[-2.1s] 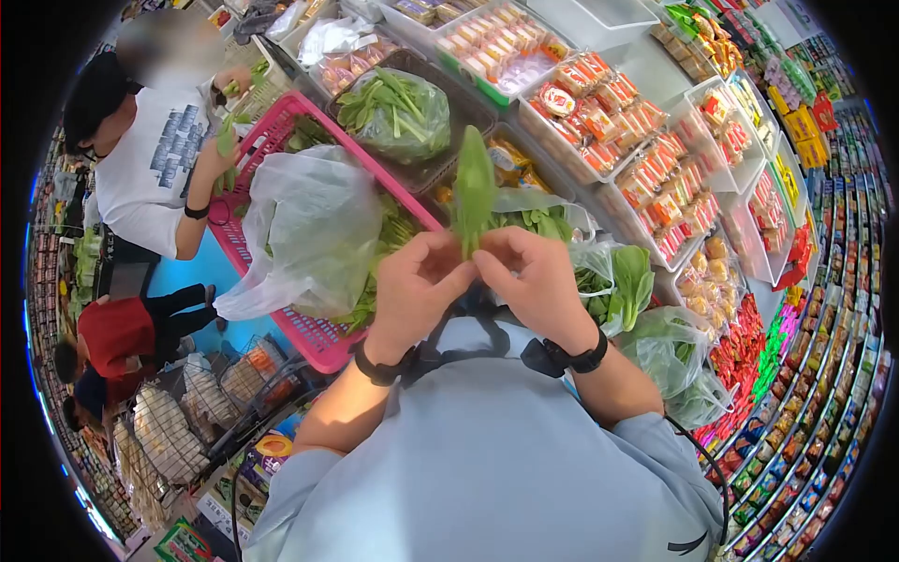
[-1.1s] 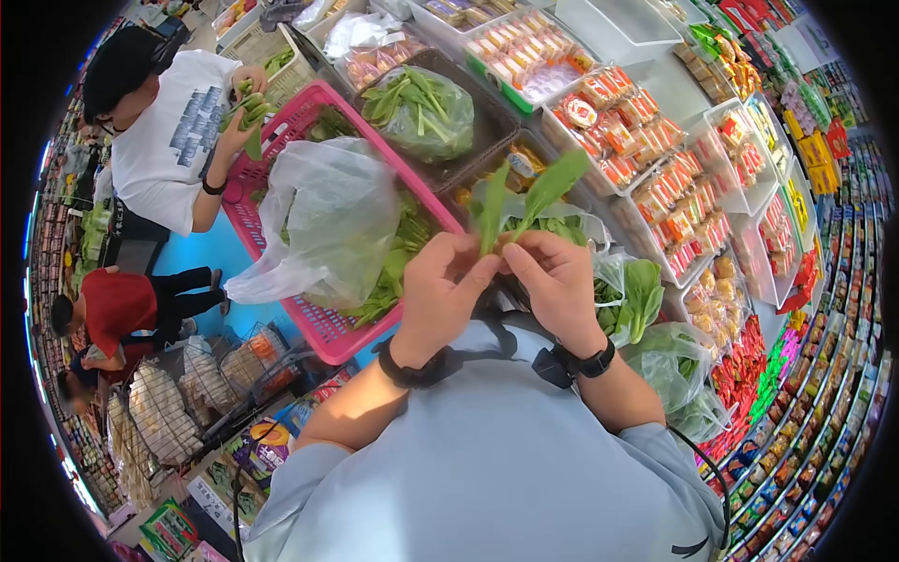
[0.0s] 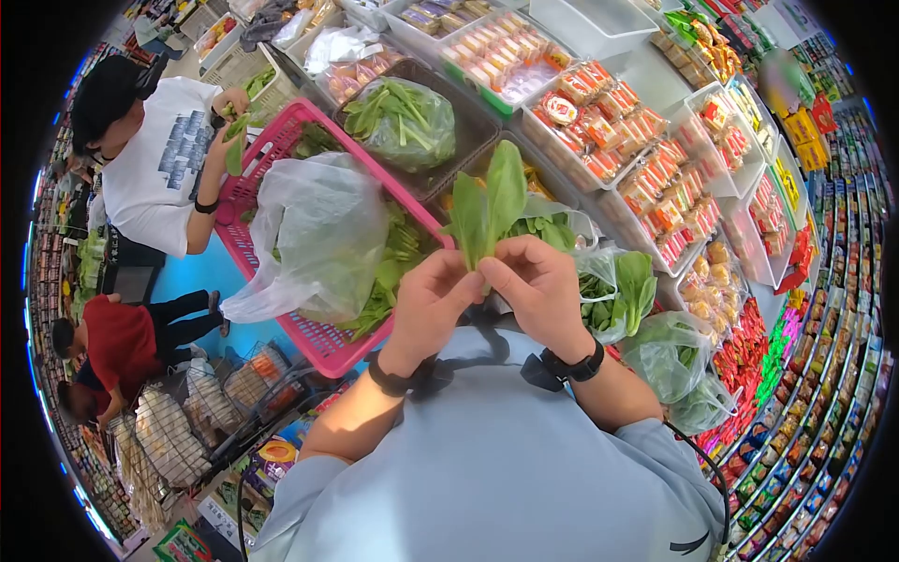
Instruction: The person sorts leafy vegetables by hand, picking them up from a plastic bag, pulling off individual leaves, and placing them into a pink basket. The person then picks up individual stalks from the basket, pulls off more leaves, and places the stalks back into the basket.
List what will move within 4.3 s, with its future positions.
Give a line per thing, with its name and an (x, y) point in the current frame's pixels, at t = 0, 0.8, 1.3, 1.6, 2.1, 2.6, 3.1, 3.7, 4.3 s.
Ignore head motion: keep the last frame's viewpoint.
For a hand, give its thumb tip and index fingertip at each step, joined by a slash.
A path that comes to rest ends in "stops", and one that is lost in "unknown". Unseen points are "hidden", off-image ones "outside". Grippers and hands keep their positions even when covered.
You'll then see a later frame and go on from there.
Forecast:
small bok choy sprig: (471, 222) (468, 217) (432, 198) (353, 194) (410, 233) (553, 257) (501, 212) hidden hidden
long bok choy leaf: (504, 190) (513, 186) (541, 277) (499, 196) (392, 96) hidden hidden hidden hidden
clear plastic bag of bok choy sprigs: (551, 228) (551, 228) (551, 228) (551, 228) (551, 228) (551, 228) (550, 223) (555, 229) (532, 219)
left hand: (477, 278)/(480, 266) (475, 266)/(484, 254) (448, 239)/(458, 234) (371, 224)/(382, 217) (414, 264)/(408, 252) (502, 253)/(500, 222) (480, 206)/(475, 176) (482, 227)/(479, 199) (489, 278)/(488, 266)
right hand: (485, 265)/(487, 260) (485, 269)/(489, 254) (475, 271)/(476, 257) (460, 241)/(462, 230) (447, 140)/(448, 139) (566, 271)/(566, 256) (515, 210)/(514, 202) (467, 206)/(467, 205) (492, 233)/(491, 214)

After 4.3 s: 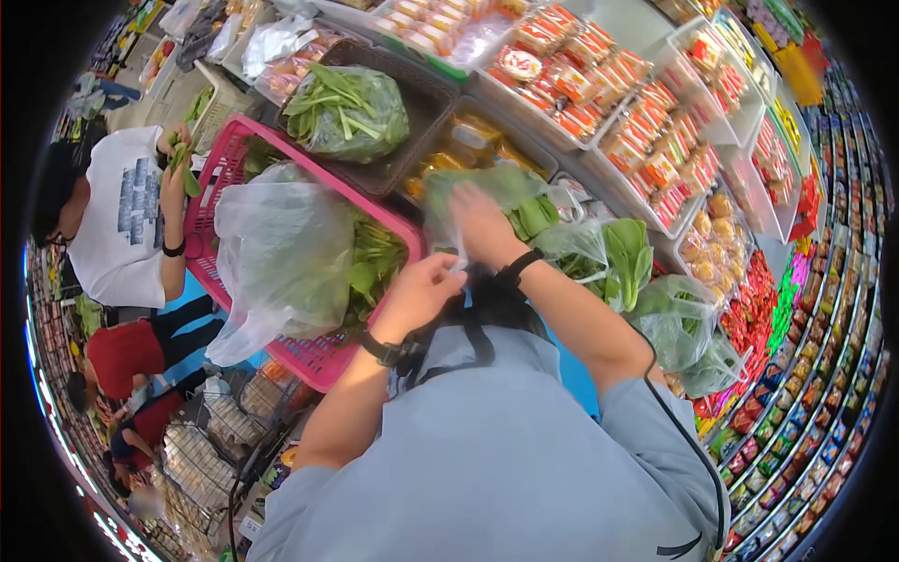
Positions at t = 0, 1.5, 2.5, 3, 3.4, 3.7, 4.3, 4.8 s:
large bok choy head: (627, 260) (627, 260) (627, 260) (633, 255) (633, 246) (552, 237) (519, 235) (503, 222)
clear plastic bag of bok choy sprigs: (494, 211) (492, 214) (483, 218) (522, 189) stops
left hand: (459, 279)/(457, 263) (385, 220)/(406, 213) (445, 265)/(444, 238) (556, 307)/(561, 288) (598, 321)/(595, 298) (584, 306)/(583, 285) (538, 309)/(533, 278) (507, 287)/(507, 275)
right hand: (459, 222)/(455, 200) (500, 207)/(499, 197) (609, 246)/(611, 233) (639, 296)/(651, 287) (650, 308)/(655, 292) (597, 316)/(607, 297) (553, 304)/(558, 291) (525, 311)/(533, 294)

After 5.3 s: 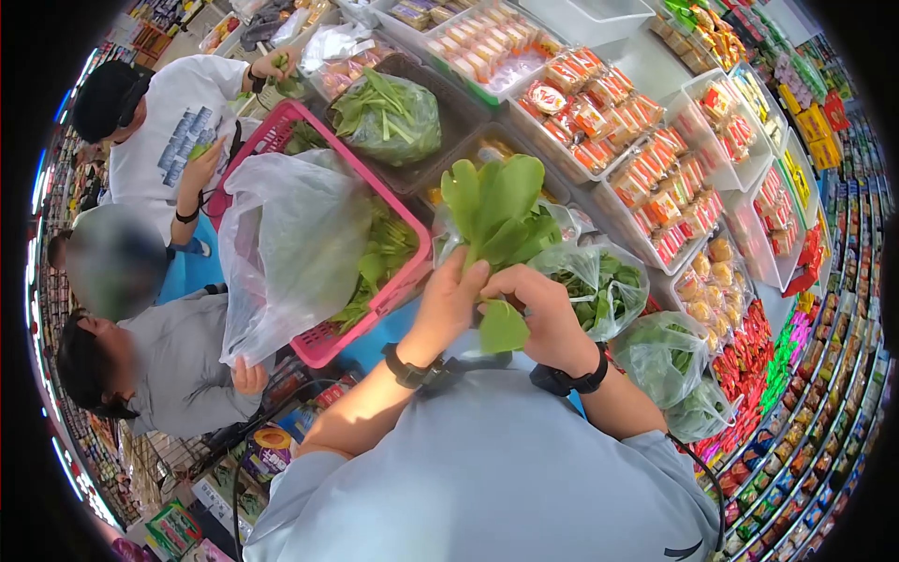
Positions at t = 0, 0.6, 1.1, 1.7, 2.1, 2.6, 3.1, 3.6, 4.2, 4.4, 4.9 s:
large bok choy head: (492, 214) (419, 212) (368, 222) (342, 213) (314, 228) (292, 264) (314, 246) (387, 271) (481, 387) (518, 444) (556, 485)
narrow bok choy leaf: (501, 325) (459, 368) (420, 373) (396, 378) (390, 178) hidden hidden hidden hidden hidden hidden
left hand: (482, 261)/(492, 253) (419, 256)/(436, 250) (367, 261)/(386, 251) (354, 260)/(355, 246) (324, 280)/(326, 262) (280, 329)/(286, 299) (293, 319)/(288, 290) (361, 328)/(364, 294) (484, 449)/(478, 424) (519, 497)/(515, 479) (540, 538)/(539, 518)
right hand: (495, 312)/(488, 294) (444, 322)/(430, 313) (400, 327)/(381, 319) (374, 341)/(356, 335) (407, 228)/(404, 218) (323, 187)/(330, 173) (308, 300)/(313, 296) (388, 338)/(391, 329) (625, 400)/(655, 386) (660, 432)/(680, 423) (558, 544)/(550, 534)

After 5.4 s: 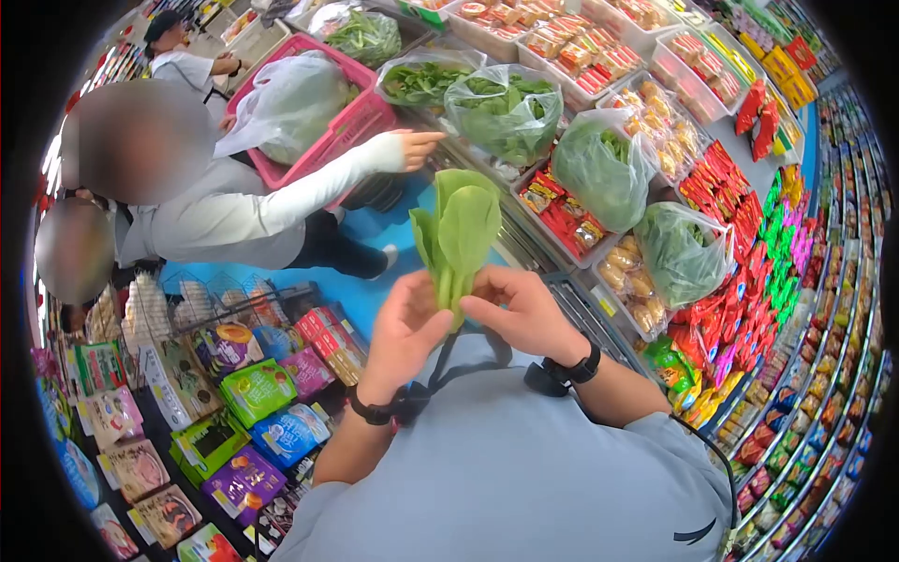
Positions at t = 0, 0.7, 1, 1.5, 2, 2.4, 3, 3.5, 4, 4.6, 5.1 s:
large bok choy head: (458, 236) (370, 349) (341, 440) (335, 505) (336, 500) (410, 514) (622, 481) (639, 479) (653, 477) (651, 481) (642, 481)
bunch of loose bok choy leaves: hidden hidden hidden (356, 513) outside (537, 551) (689, 476) (688, 470) (703, 463) stops
left hand: (448, 315)/(440, 273) (419, 416)/(394, 381) (385, 480)/(379, 453) (367, 528)/(368, 510) (358, 523)/(366, 505) (444, 548)/(450, 518) (628, 515)/(623, 500) (644, 506)/(636, 501) (658, 501)/(651, 495) (664, 505)/(663, 492) (653, 502)/(652, 487)
right hand: (465, 303)/(465, 297) (415, 403)/(422, 395) (382, 479)/(383, 472) (384, 540)/(375, 541) outside (485, 542)/(480, 545) (634, 510)/(640, 498) (653, 496)/(654, 494) (663, 498)/(665, 490) stops

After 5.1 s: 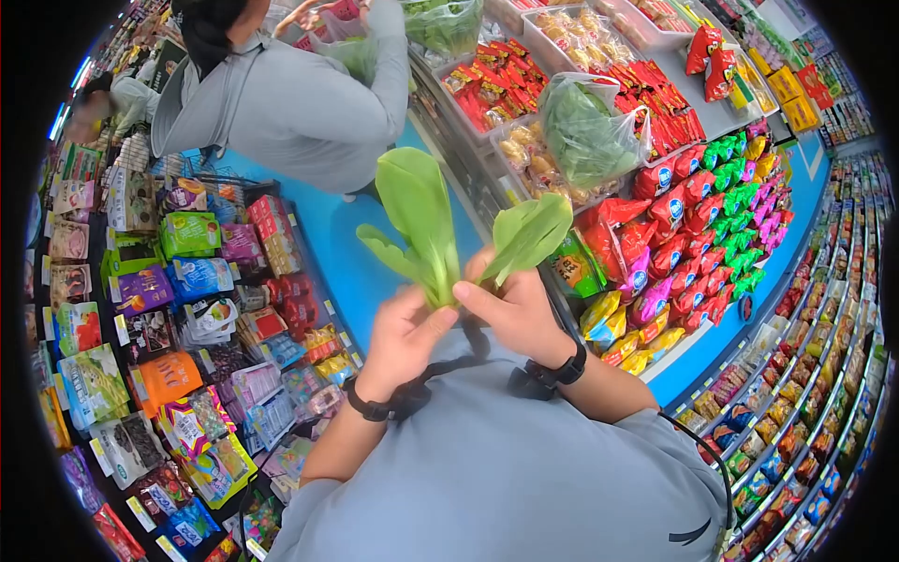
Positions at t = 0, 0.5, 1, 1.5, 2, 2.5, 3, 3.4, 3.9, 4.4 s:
large bok choy head: (419, 229) (413, 229) (421, 221) (396, 221) (406, 224) (427, 244) (412, 241) (381, 231) (389, 239) (406, 236)
bunch of loose bok choy leaves: (528, 236) (510, 230) (514, 245) (511, 265) (524, 311) (468, 342) (461, 407) (463, 445) (532, 264) (518, 239)
left hand: (455, 311)/(458, 286) (435, 311)/(452, 289) (438, 301)/(448, 280) (425, 288)/(438, 275) (427, 292)/(446, 287) (422, 303)/(445, 308) (421, 292)/(439, 304) (398, 272)/(411, 279) (407, 292)/(420, 288) (415, 288)/(439, 274)
right hand: (457, 288)/(473, 290) (444, 296)/(452, 288) (439, 306)/(446, 295) (437, 316)/(443, 306) (448, 340)/(443, 330) (451, 356)/(441, 347) (448, 362)/(436, 353) (443, 377)/(436, 372) (487, 301)/(486, 298) (492, 268)/(487, 279)

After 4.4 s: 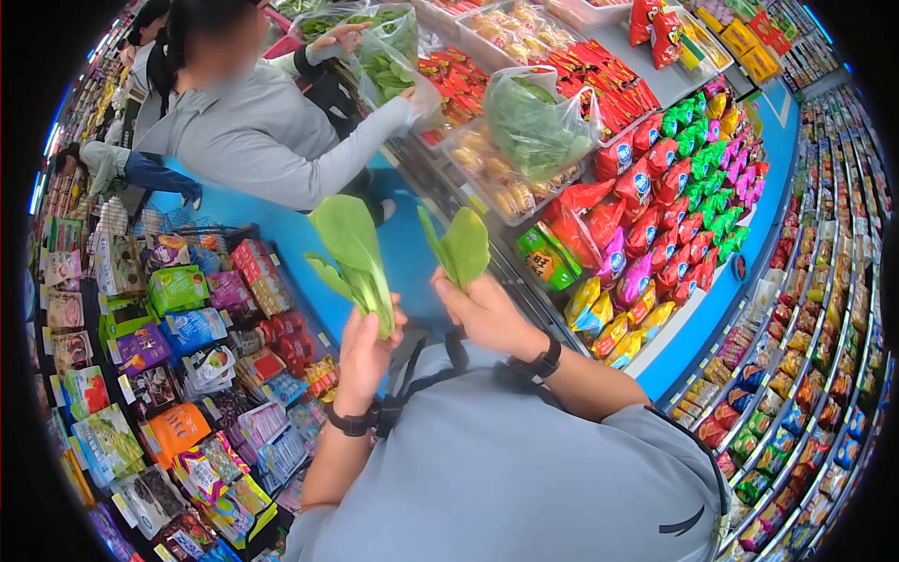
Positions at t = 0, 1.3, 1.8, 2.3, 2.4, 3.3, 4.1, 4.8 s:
large bok choy head: (354, 264) (379, 258) (390, 246) (387, 248) (390, 249) (406, 249) (403, 251) (392, 246)
bunch of loose bok choy leaves: (461, 247) (481, 115) (547, 93) (536, 134) (538, 143) (591, 188) (510, 202) (650, 180)
translucent plastic bag of greens: (538, 122) (548, 113) (533, 113) (535, 112) (538, 114) (536, 125) (520, 130) (536, 127)
left hand: (369, 311)/(393, 294) (387, 300)/(402, 295) (398, 286)/(411, 284) (395, 286)/(409, 284) (395, 286)/(409, 285) (409, 277)/(417, 280) (404, 280)/(410, 279) (400, 281)/(411, 281)
right hand: (438, 280)/(439, 292) (505, 131)/(509, 127) (553, 114)/(561, 120) (548, 155)/(556, 157) (546, 162)/(552, 157) (555, 182)/(564, 177) (516, 200)/(523, 175) (625, 181)/(629, 177)

